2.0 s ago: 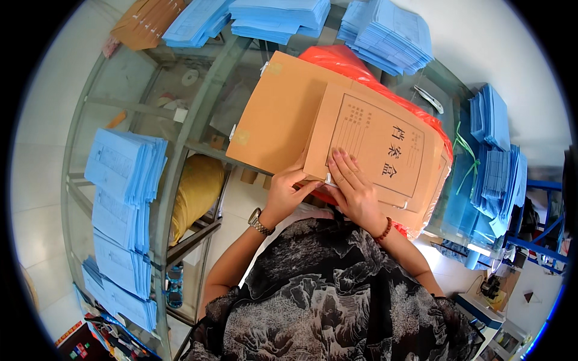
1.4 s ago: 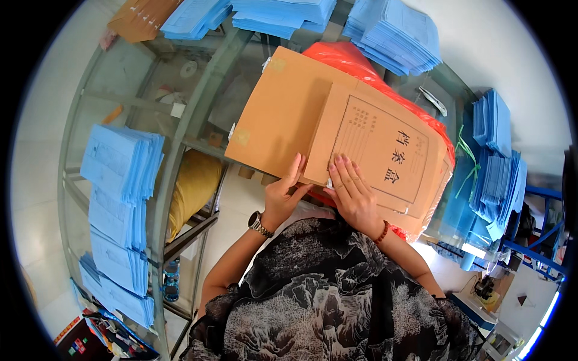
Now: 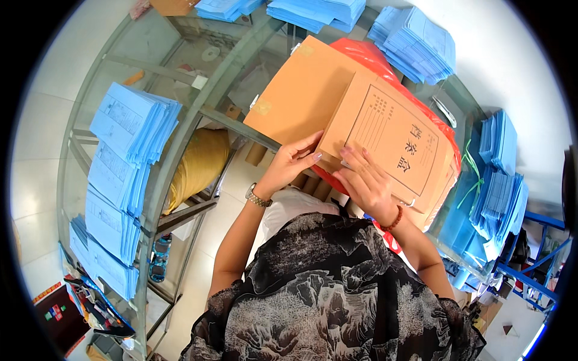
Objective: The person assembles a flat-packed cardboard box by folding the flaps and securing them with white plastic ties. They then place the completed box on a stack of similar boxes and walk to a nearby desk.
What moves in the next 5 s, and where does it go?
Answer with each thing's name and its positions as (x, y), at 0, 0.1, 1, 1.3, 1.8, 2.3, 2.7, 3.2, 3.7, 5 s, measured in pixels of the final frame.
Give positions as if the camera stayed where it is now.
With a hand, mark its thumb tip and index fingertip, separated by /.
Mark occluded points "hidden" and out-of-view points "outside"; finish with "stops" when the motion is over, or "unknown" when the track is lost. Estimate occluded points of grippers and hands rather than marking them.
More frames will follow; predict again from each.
brown cardboard file box with printed label: (387, 138) (386, 139) (388, 138) (387, 139) (388, 141) (387, 140) (386, 141) (386, 140) (383, 142) (393, 170)
left hand: (319, 156)/(322, 132) (319, 156)/(322, 132) (313, 157)/(319, 144) (311, 167)/(318, 154) (317, 173)/(319, 145) (320, 163)/(323, 147) (320, 162)/(325, 153) (319, 164)/(310, 137) (318, 173)/(317, 141) (323, 167)/(344, 143)
right hand: (339, 173)/(341, 156) (337, 175)/(339, 159) (326, 166)/(331, 158) (327, 169)/(335, 159) (330, 177)/(335, 160) (342, 179)/(347, 155) (333, 178)/(340, 146) (332, 174)/(341, 147) (331, 175)/(340, 151) (433, 226)/(450, 202)

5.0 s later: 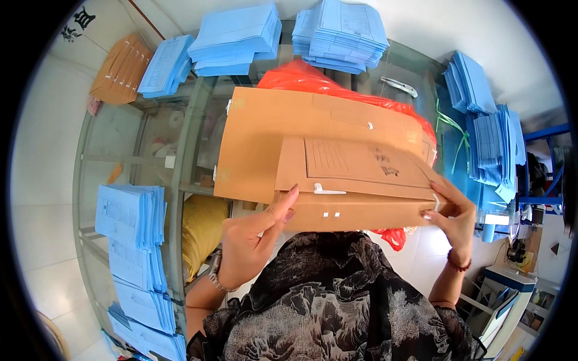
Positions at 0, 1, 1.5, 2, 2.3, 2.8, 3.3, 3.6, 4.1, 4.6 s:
brown cardboard file box with printed label: (354, 183) (374, 174) (372, 170) (379, 173) (384, 180) (387, 187) (384, 184) (383, 183) (386, 185) (389, 185)
left hand: (284, 212)/(292, 184) (291, 178)/(267, 141) (308, 170)/(306, 153) (302, 169)/(305, 156) (307, 170)/(310, 155) (309, 172)/(319, 158) (314, 167)/(319, 158) (280, 169)/(302, 157) (284, 188)/(297, 174) (292, 193)/(305, 180)
right hand: (422, 211)/(432, 180) (314, 173)/(346, 163) (326, 166)/(348, 159) (340, 162)/(340, 155) (338, 185)/(342, 161) (321, 216)/(342, 164) (316, 210)/(342, 164) (318, 210)/(342, 163) (317, 216)/(339, 167) (316, 214)/(343, 172)

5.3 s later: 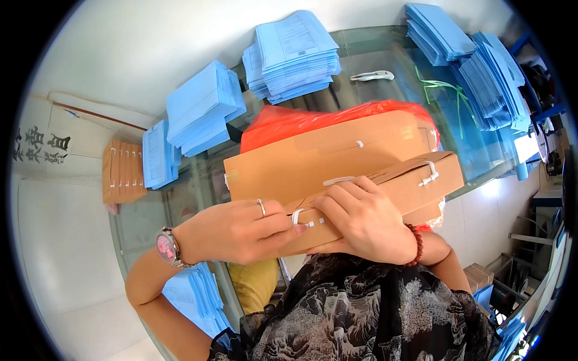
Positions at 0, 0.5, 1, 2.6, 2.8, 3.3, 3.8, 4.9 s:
brown cardboard file box with printed label: (371, 200) (372, 198) (371, 199) (370, 200) (369, 202) (370, 202) (367, 202) (359, 207)
left hand: (276, 235)/(288, 227) (280, 232)/(291, 221) (281, 232)/(293, 223) (300, 231)/(297, 216) (297, 234)/(294, 217) (298, 230)/(294, 217) (287, 277)/(278, 188) (324, 270)/(286, 227)
right hand: (318, 250)/(324, 207) (317, 247)/(326, 207) (318, 246)/(323, 206) (314, 247)/(328, 208) (313, 248)/(327, 210) (314, 249)/(327, 210) (308, 249)/(317, 208) (481, 169)/(448, 175)

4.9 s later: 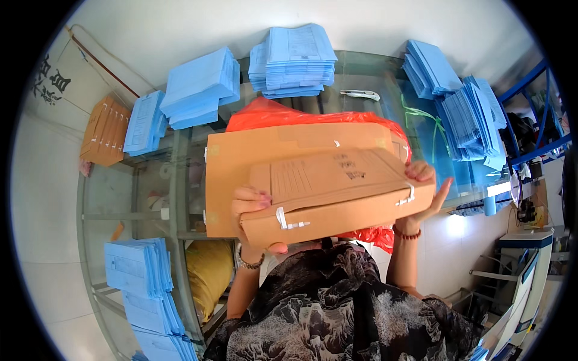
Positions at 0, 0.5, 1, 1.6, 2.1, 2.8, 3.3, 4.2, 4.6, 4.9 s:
brown cardboard file box with printed label: (336, 194) (320, 198) (320, 198) (315, 202) (317, 201) (320, 199) (317, 199) (316, 198) (321, 194) (312, 192)
left hand: (293, 251)/(262, 202) (285, 259)/(273, 236) (307, 203)/(296, 164) (296, 201)/(281, 166) (272, 186)/(251, 167) (281, 187)/(273, 160) (306, 196)/(301, 162) (284, 211)/(283, 181) (280, 184)/(272, 155) (307, 170)/(296, 157)
right hand: (453, 181)/(422, 183) (409, 191)/(397, 213) (342, 191)/(351, 157) (343, 190)/(361, 155) (356, 178)/(368, 157) (357, 174)/(371, 149) (338, 185)/(340, 157) (366, 187)/(363, 168) (410, 206)/(391, 212) (351, 235)/(333, 240)

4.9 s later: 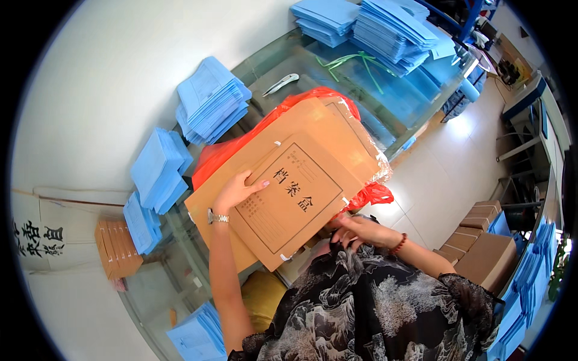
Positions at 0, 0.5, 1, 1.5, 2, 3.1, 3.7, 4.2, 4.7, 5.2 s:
brown cardboard file box with printed label: (289, 199) (296, 199) (226, 208) (187, 273) (139, 294) (100, 252) (101, 245) (105, 239) (100, 247) (100, 247)
left hand: (270, 185)/(258, 178) (277, 185)/(267, 172) (208, 205)/(211, 193) (195, 279)/(198, 271) (173, 326)/(169, 302) (104, 266)/(106, 264) (107, 262)/(109, 260) (110, 255)/(108, 261) (115, 245)/(101, 247) (143, 241)/(128, 234)
right hand: (343, 215)/(334, 227) (314, 226)/(315, 232) (270, 171)/(267, 170) (232, 263)/(216, 233) (166, 288)/(165, 271) (225, 247)/(223, 233) (235, 257)/(233, 242) (240, 256)/(240, 241) (233, 256)/(232, 243) (237, 261)/(235, 246)

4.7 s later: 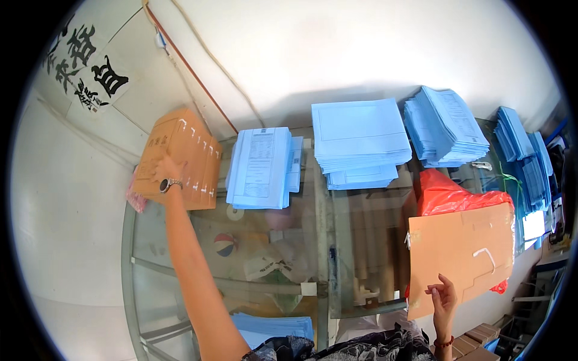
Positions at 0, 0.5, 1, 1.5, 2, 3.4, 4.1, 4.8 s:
flat cardboard box blank with white tie: (463, 255) (463, 255) (463, 255) (463, 255) (463, 255) (471, 250) (500, 258) (505, 257)
left hand: (184, 163)/(158, 149) (249, 192)/(234, 168) (450, 296)/(472, 267) (473, 284)/(490, 262) (479, 274)/(482, 251) (383, 307)/(371, 302) (428, 334)/(420, 322) (442, 324)/(437, 317)
right hand: (434, 290)/(438, 276) (436, 296)/(442, 281) (473, 318)/(481, 305) (494, 339)/(498, 333) (511, 298)/(514, 291) (507, 241)/(501, 230) (521, 239)/(516, 226) (529, 228)/(524, 212)

